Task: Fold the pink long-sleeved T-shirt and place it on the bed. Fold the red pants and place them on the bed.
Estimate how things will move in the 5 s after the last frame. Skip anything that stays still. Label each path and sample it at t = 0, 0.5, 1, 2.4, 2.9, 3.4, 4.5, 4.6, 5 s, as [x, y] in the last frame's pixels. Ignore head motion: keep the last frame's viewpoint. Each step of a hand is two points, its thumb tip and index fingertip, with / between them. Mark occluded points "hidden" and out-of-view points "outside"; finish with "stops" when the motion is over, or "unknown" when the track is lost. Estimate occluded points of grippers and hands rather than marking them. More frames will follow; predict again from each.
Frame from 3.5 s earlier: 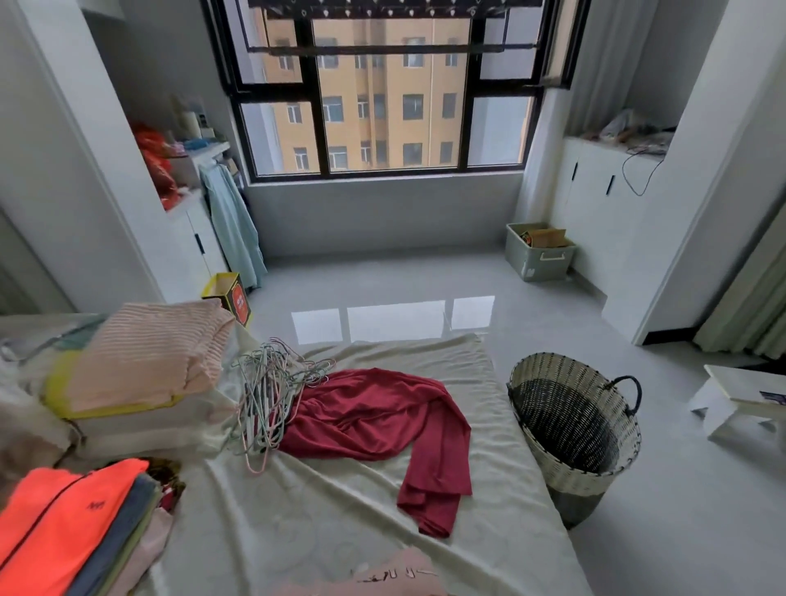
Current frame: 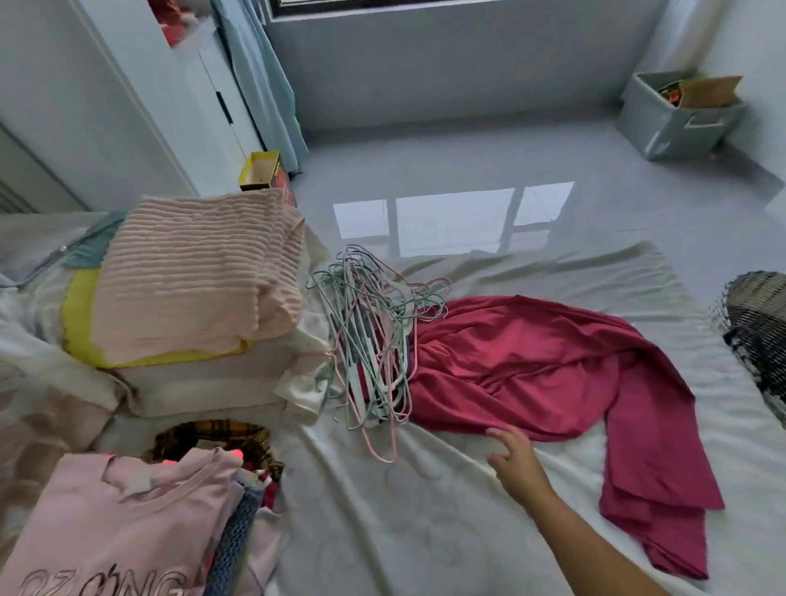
red pants: [565, 381] [565, 383] [624, 458] [531, 456] [526, 457] [527, 467] [528, 499] [534, 501] [536, 517]
bunch of clothes hangers: [371, 338] [371, 338] [403, 367] [380, 395] [388, 404] [397, 433] hidden hidden hidden
right hand: [490, 457]/[487, 434] [484, 454]/[480, 457] outside [459, 517]/[448, 489] [443, 521]/[434, 503] [410, 544]/[412, 517] [448, 546]/[454, 552] [452, 460]/[452, 457] [437, 464]/[450, 458]

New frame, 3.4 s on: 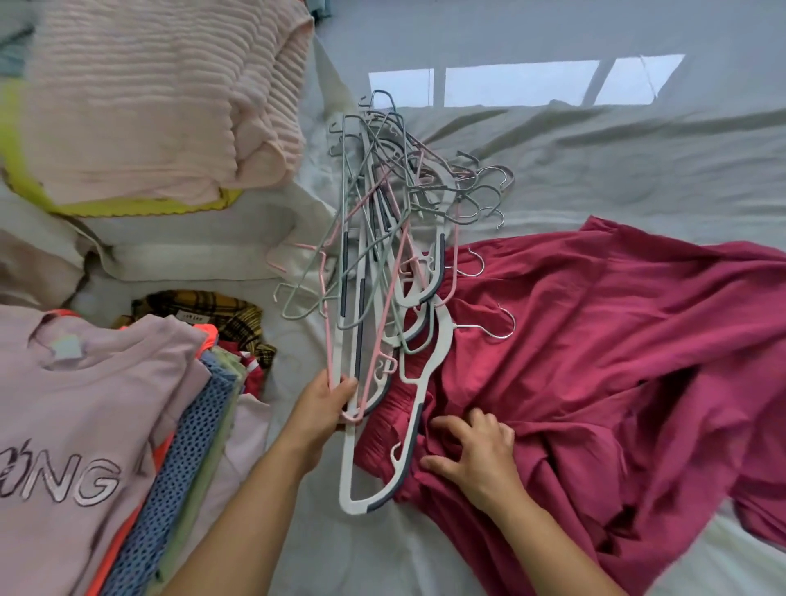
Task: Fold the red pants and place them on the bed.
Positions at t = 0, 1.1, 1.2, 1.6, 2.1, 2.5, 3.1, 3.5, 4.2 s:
red pants: [596, 393] [593, 435] [603, 438] [601, 459] [691, 395] hidden hidden hidden hidden
left hand: [354, 379]/[354, 388] [365, 341]/[344, 347] [349, 417]/[329, 432] outside/[414, 575] [134, 238]/[91, 240] unknown
right hand: [418, 462]/[425, 430] [468, 474]/[475, 482] [487, 371]/[487, 367] [465, 374]/[483, 368] outside unknown

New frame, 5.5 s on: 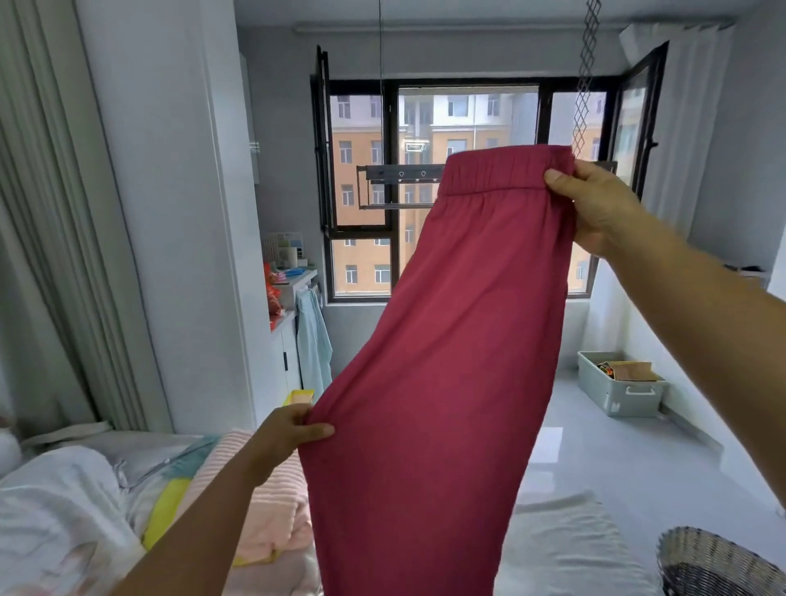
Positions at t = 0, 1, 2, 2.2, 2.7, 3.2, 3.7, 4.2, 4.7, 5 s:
red pants: [442, 387] [423, 332] outside outside outside outside outside outside outside outside
left hand: [342, 431]/[333, 423] [338, 317]/[329, 312] outside outside unknown
right hand: [544, 170]/[540, 157] [575, 186]/[574, 173] outside/[720, 565] outside unknown

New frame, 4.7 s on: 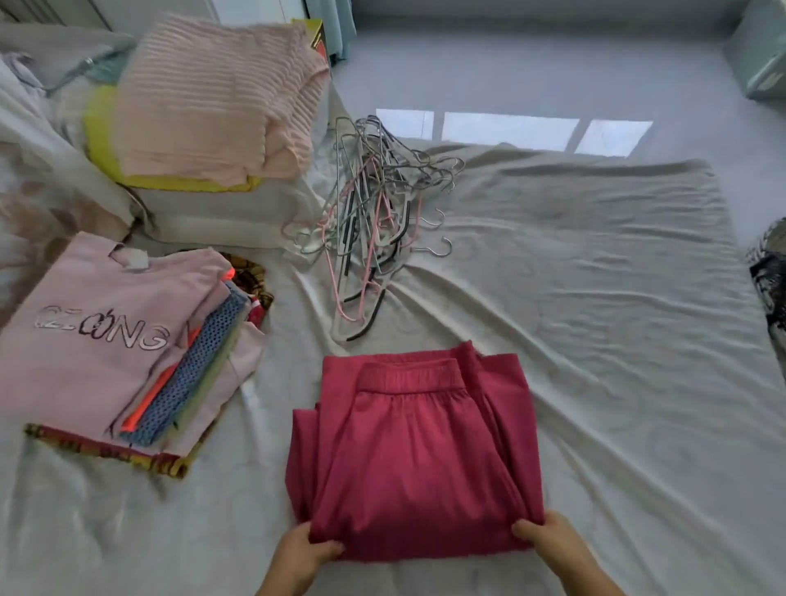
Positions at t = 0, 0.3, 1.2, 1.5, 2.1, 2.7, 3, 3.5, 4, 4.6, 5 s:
red pants: [420, 457] [417, 457] [417, 473] [422, 477] [349, 417] [68, 338] [70, 332] [105, 342] stops
left hand: [352, 555]/[345, 531] [354, 503]/[346, 499] [365, 482]/[336, 475] [364, 467]/[319, 476] [269, 379]/[251, 337] outside [14, 298]/[33, 286] [56, 303]/[68, 310] [15, 295]/[81, 318] [41, 294]/[75, 306] [72, 305]/[74, 300]
right hand: [504, 530]/[507, 527] [494, 506]/[502, 486] [490, 467]/[511, 464] [478, 468]/[506, 472] [403, 413]/[424, 409] [142, 339]/[169, 329] [73, 324]/[189, 329] [149, 338]/[185, 337] [127, 329]/[196, 338] [121, 329]/[199, 336] [110, 319]/[172, 324]

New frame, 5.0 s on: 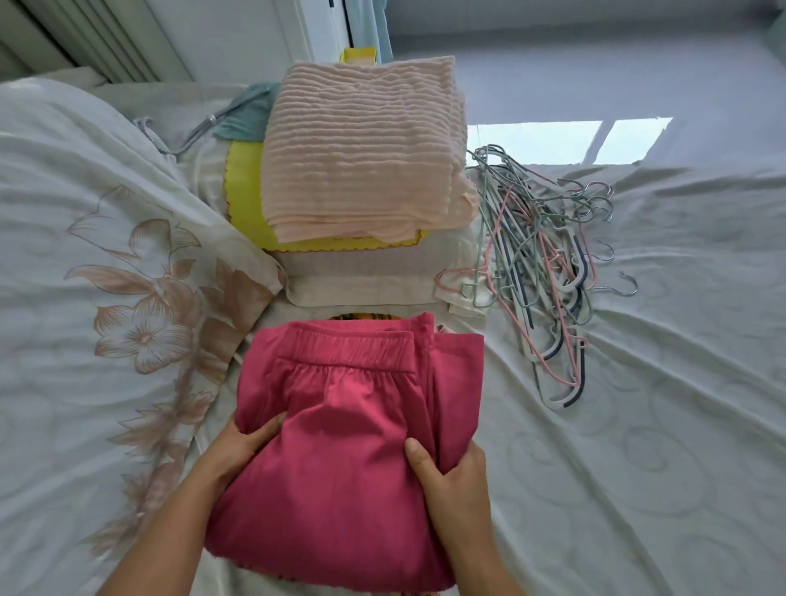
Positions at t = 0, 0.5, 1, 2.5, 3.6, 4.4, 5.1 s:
red pants: [346, 452] [355, 458] [368, 472] [375, 473] [422, 455] [521, 465] [684, 568]
pink long-sleeved T-shirt: hidden hidden hidden outside [443, 575] hidden hidden
bright orange garment: hidden hidden hidden hidden [381, 582] [472, 485] [532, 420]
left hand: [291, 410]/[273, 398] [293, 409]/[282, 432] [307, 425]/[286, 422] [266, 475]/[261, 467] [334, 472]/[310, 457] [454, 465]/[422, 434] [682, 580]/[591, 532]
right hand: [402, 442]/[427, 425] [427, 445]/[428, 449] [437, 464]/[447, 462] [425, 499]/[436, 460] [478, 465]/[491, 430] [608, 494]/[580, 450] [745, 561]/[715, 539]

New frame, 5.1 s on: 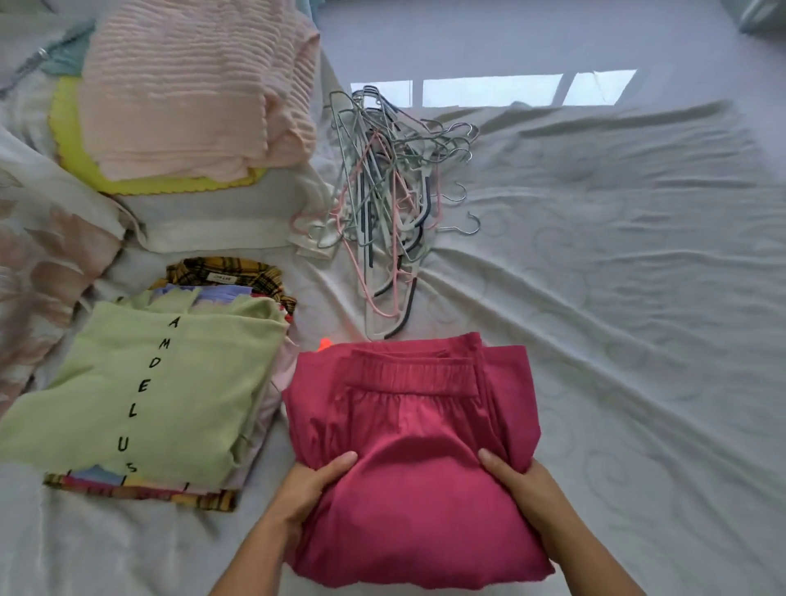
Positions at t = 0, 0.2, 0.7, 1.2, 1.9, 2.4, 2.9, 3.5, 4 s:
red pants: [418, 461] [468, 466] [726, 443] outside outside outside [742, 313] [742, 327] [776, 307]
pink long-sleeved T-shirt: hidden hidden hidden hidden hidden hidden [781, 273] [765, 282] hidden
left hand: [370, 461]/[355, 437] [428, 478]/[374, 427] [738, 462]/[597, 401] outside outside outside/[761, 267] [707, 296]/[672, 305] [721, 307]/[670, 325] [766, 310]/[736, 277]
right hand: [469, 452]/[479, 442] [531, 448]/[536, 440] outside/[769, 458] outside outside outside [776, 319]/[771, 323] [770, 331]/[762, 333] [783, 304]/outside

